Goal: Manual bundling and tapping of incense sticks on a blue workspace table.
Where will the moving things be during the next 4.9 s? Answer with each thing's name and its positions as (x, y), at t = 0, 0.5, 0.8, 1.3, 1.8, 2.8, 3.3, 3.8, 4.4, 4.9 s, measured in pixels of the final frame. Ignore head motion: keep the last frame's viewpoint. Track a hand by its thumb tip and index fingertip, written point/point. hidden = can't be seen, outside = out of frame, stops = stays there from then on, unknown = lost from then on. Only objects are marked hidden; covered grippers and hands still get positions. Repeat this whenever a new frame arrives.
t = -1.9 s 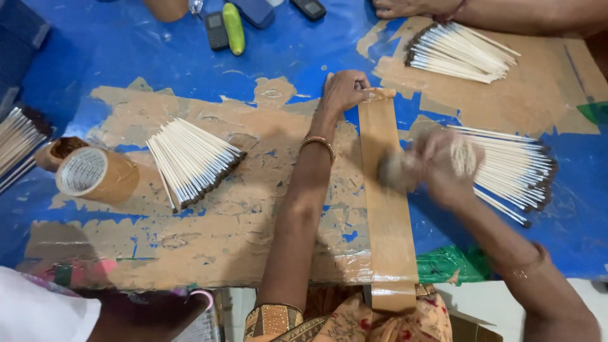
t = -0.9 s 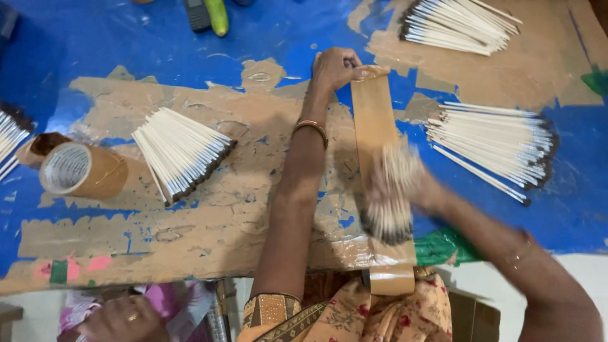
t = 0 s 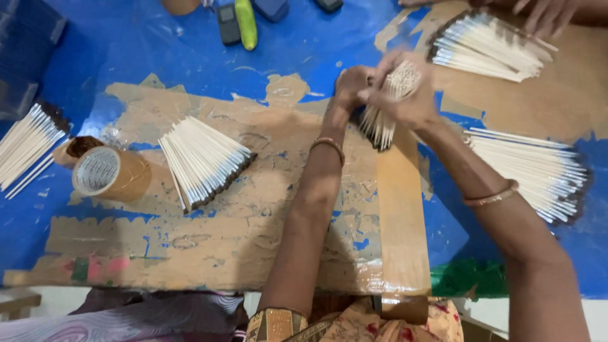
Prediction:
brown packing tape roll with pulled-out strip: (401, 207) (402, 222) (401, 199) (402, 200) (394, 199) (432, 210) (420, 288) (417, 298) (422, 313) (408, 303)
bundle of dark-tipped wooden sticks: (391, 103) (413, 178) (469, 261) (429, 91) (540, 100) (560, 127) stops
left hand: (383, 90)/(377, 88) (389, 87)/(382, 82) (387, 86)/(385, 79) (389, 89)/(385, 80) (385, 82)/(382, 78) (413, 210)/(408, 174) (409, 258)/(415, 253) (406, 275)/(404, 261) (425, 314)/(419, 302) (421, 301)/(422, 280)
right hand: (366, 86)/(391, 61) (390, 189)/(403, 178) (433, 250)/(428, 241) (407, 87)/(420, 71) (456, 108)/(474, 74) unknown

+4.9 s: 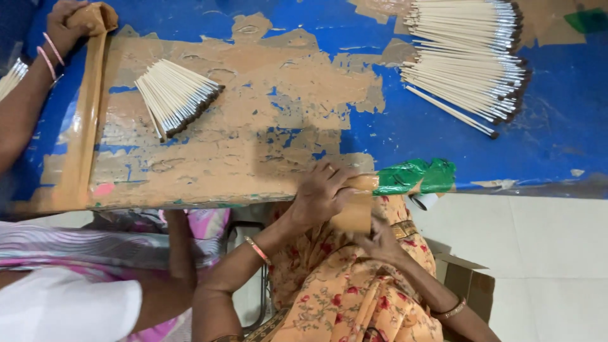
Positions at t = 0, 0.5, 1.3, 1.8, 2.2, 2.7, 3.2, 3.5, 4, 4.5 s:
brown packing tape roll with pulled-out strip: (354, 205) (346, 147) (355, 155) (355, 156) (355, 154) (361, 154) (366, 152) (364, 152) (367, 154) (368, 156)
bundle of dark-tipped wooden sticks: (465, 84) (465, 84) (465, 84) (459, 100) (458, 103) (452, 104) (458, 95) (467, 76) (351, 54) (366, 122)
left hand: (355, 191)/(354, 173) (342, 28)/(340, 20) (350, 57)/(343, 49) (350, 63)/(338, 56) (352, 64)/(337, 58) (356, 60)/(336, 61) (360, 56)/(339, 58) (361, 59)/(334, 62) (356, 60)/(343, 59) (360, 60)/(337, 65)
right hand: (352, 236)/(352, 218) (365, 263)/(356, 253) (387, 243)/(377, 236) (442, 133)/(454, 72) (440, 125)/(447, 80) (434, 113)/(427, 92) (439, 105)/(426, 82) (419, 95)/(424, 89) (330, 30)/(342, 11) (346, 105)/(356, 102)

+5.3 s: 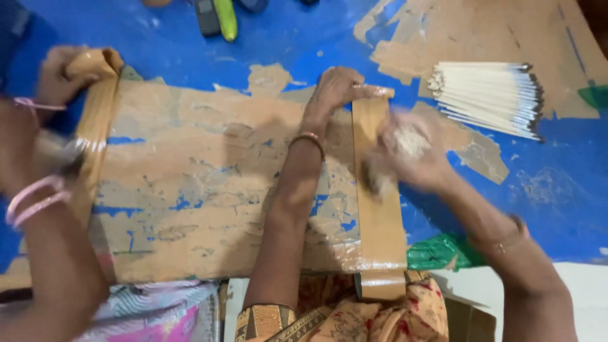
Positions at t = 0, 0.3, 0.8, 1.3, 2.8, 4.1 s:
brown packing tape roll with pulled-out strip: (379, 201) (378, 191) (377, 193) (384, 215) (370, 189) (364, 186)
bundle of dark-tipped wooden sticks: (397, 160) (440, 224) (393, 110) (386, 171) (405, 262) (411, 305)
right hand: (373, 158)/(385, 153) (397, 221)/(400, 215) (375, 105)/(387, 104) (401, 174)/(391, 159) (399, 289)/(400, 278) (406, 332)/(399, 304)

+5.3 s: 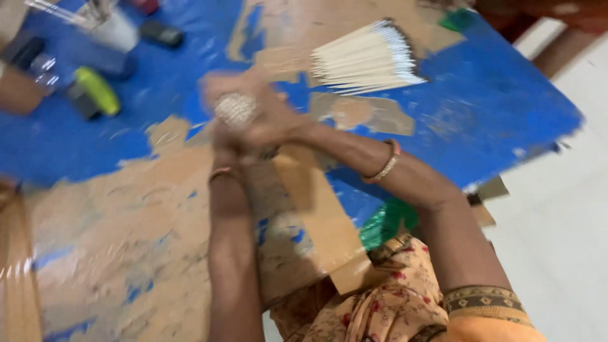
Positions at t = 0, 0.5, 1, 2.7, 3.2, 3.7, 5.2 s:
brown packing tape roll with pulled-out strip: (318, 211) (317, 191) (320, 192) (329, 201) (312, 182) (317, 190) (313, 176)
bundle of dark-tipped wooden sticks: (239, 114) (353, 279) (277, 113) (267, 143) (316, 221) (271, 100) (348, 253)
left hand: (255, 112)/(251, 116) (271, 106)/(249, 114) (272, 104)/(248, 113) (270, 108)/(255, 116) (272, 104)/(248, 113) (265, 104)/(245, 112) (271, 100)/(247, 109)
right hand: (218, 136)/(224, 119) (352, 299)/(361, 287) (261, 103)/(265, 83) (245, 157)/(253, 140) (300, 230)/(310, 221) (253, 114)/(257, 101) (331, 259)/(325, 252)

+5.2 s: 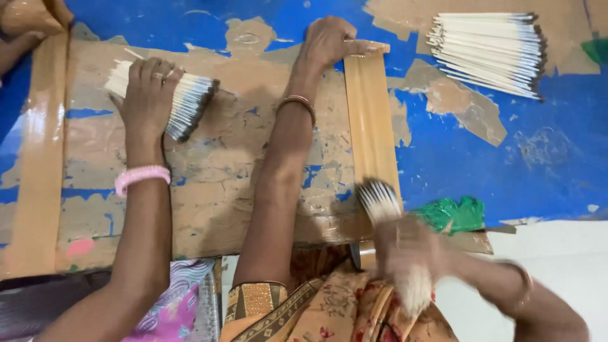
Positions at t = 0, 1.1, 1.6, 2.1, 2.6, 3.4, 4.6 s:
brown packing tape roll with pulled-out strip: (371, 152) (369, 162) (370, 152) (367, 165) (363, 146) (369, 153) (369, 161)
bundle of dark-tipped wooden sticks: (397, 245) (383, 80) (392, 198) (352, 86) (386, 134) (453, 235) (427, 271)
left hand: (371, 52)/(339, 50) (365, 58)/(332, 55) (365, 51)/(338, 54) (357, 48)/(331, 48) (364, 52)/(335, 50) (364, 46)/(336, 49) (367, 53)/(332, 51)
right hand: (375, 243)/(374, 235) (358, 96)/(378, 88) (375, 195)/(372, 185) (334, 113)/(346, 96) (377, 141)/(379, 127) (403, 247)/(413, 239) (417, 279)/(410, 270)

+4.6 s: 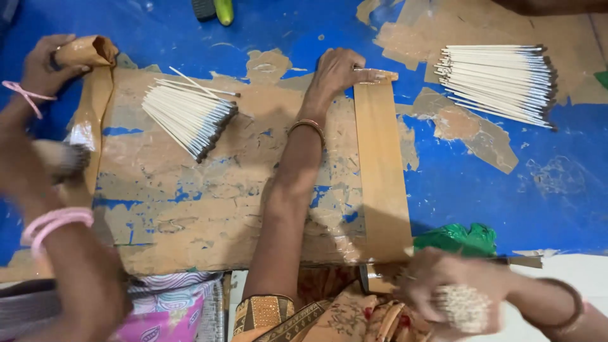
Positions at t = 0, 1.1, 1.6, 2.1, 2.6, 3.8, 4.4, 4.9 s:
brown packing tape roll with pulled-out strip: (383, 181) (375, 160) (385, 189) (370, 181) (369, 185) (369, 186) (376, 176) (380, 179)
bundle of dark-tipped wooden sticks: (497, 82) (497, 82) (497, 82) (497, 82) (490, 88) (488, 110) (534, 64) (417, 61)
bundle of dark-tipped wooden sticks: (442, 294) (397, 187) (332, 122) (243, 157) (252, 160) stops
left hand: (380, 78)/(348, 76) (379, 73)/(353, 74) (371, 68)/(341, 66) (361, 70)/(335, 72) (370, 78)/(341, 74) (371, 80)/(343, 79) (371, 77)/(346, 77) (358, 70)/(355, 67)
right hand: (429, 301)/(422, 291) (389, 200)/(392, 200) (303, 129)/(301, 109) (270, 160)/(240, 127) (464, 113)/(477, 62) (455, 126)/(467, 105) (488, 83)/(497, 79) (401, 57)/(409, 23)

